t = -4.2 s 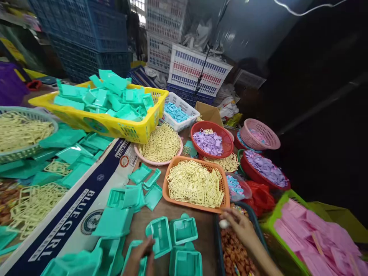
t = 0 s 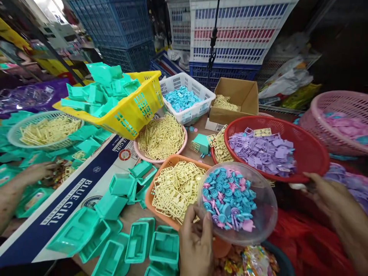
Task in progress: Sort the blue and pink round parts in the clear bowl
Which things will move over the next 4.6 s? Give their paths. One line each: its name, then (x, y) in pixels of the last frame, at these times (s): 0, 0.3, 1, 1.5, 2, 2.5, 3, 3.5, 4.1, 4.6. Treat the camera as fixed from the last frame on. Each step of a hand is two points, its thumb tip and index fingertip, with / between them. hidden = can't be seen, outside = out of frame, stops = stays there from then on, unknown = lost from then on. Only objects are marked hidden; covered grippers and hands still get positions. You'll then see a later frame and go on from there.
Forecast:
clear bowl of blue and pink parts: (237, 202) (224, 206) (207, 219) (185, 222) (144, 233) (75, 239) (25, 263) outside outside (78, 260)
red basket of purple parts: (276, 149) (260, 147) stops
small clear plastic bag: hidden hidden (245, 191) (225, 220) (175, 227) (107, 236) (56, 244) (67, 245) (99, 230) (115, 232)
left hand: (209, 210)/(203, 225) (197, 214)/(192, 228) (185, 225)/(179, 239) (163, 231)/(159, 244) (117, 248)/(113, 263) (37, 263)/outside outside outside outside unknown
right hand: (300, 160)/(301, 177) (299, 186)/(302, 176) (216, 205)/(201, 196) (194, 250)/(183, 235) (135, 264)/(153, 250) (68, 275)/(90, 259) outside/(59, 261) outside/(70, 242) (71, 257)/(72, 246) (90, 256)/(81, 255)

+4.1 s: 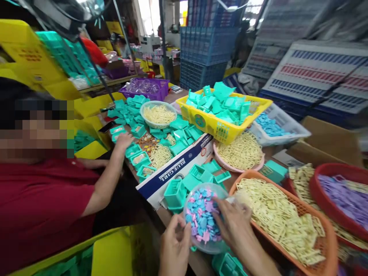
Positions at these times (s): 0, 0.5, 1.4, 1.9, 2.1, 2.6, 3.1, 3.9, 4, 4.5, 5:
clear bowl of blue and pink parts: (208, 218) (201, 216) (201, 208) (197, 203) (198, 203) (197, 203) (190, 201) (190, 202) (190, 206) (204, 254) outside
small clear plastic bag: (240, 202) (233, 209) (224, 191) (219, 191) (220, 192) (220, 186) (209, 183) (213, 188) (216, 196) (280, 272) outside
right hand: (214, 210)/(209, 203) (212, 216)/(206, 212) (201, 195)/(197, 191) (194, 202)/(191, 198) (196, 199)/(194, 198) (198, 198)/(197, 192) (187, 197)/(186, 192) (191, 203)/(186, 195) (192, 208)/(186, 198) (249, 263)/(246, 258) outside

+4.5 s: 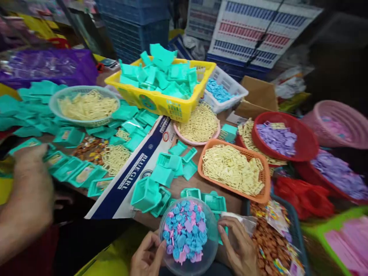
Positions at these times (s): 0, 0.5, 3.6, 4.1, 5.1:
clear bowl of blue and pink parts: (189, 236) (255, 249) (274, 239) stops
small clear plastic bag: (244, 224) outside outside outside outside
bunch of pink plastic panels: (352, 249) (352, 249) outside outside outside
left hand: (166, 240)/(157, 254) (244, 237)/(231, 242) outside outside outside
right hand: (222, 231)/(219, 228) (297, 256)/(284, 244) outside outside outside

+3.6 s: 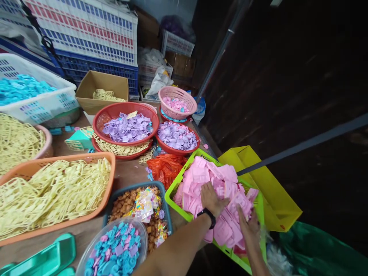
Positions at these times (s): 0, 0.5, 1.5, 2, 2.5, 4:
small clear plastic bag: (262, 232) (264, 237) (251, 209) hidden hidden (148, 250)
bunch of pink plastic panels: (230, 203) (234, 202) (234, 186) (70, 241) hidden hidden
left hand: (228, 201)/(212, 186) (240, 207)/(226, 186) (238, 191)/(230, 175) unknown
right hand: (238, 207)/(251, 205) (242, 208)/(251, 213) (238, 193)/(242, 191) unknown

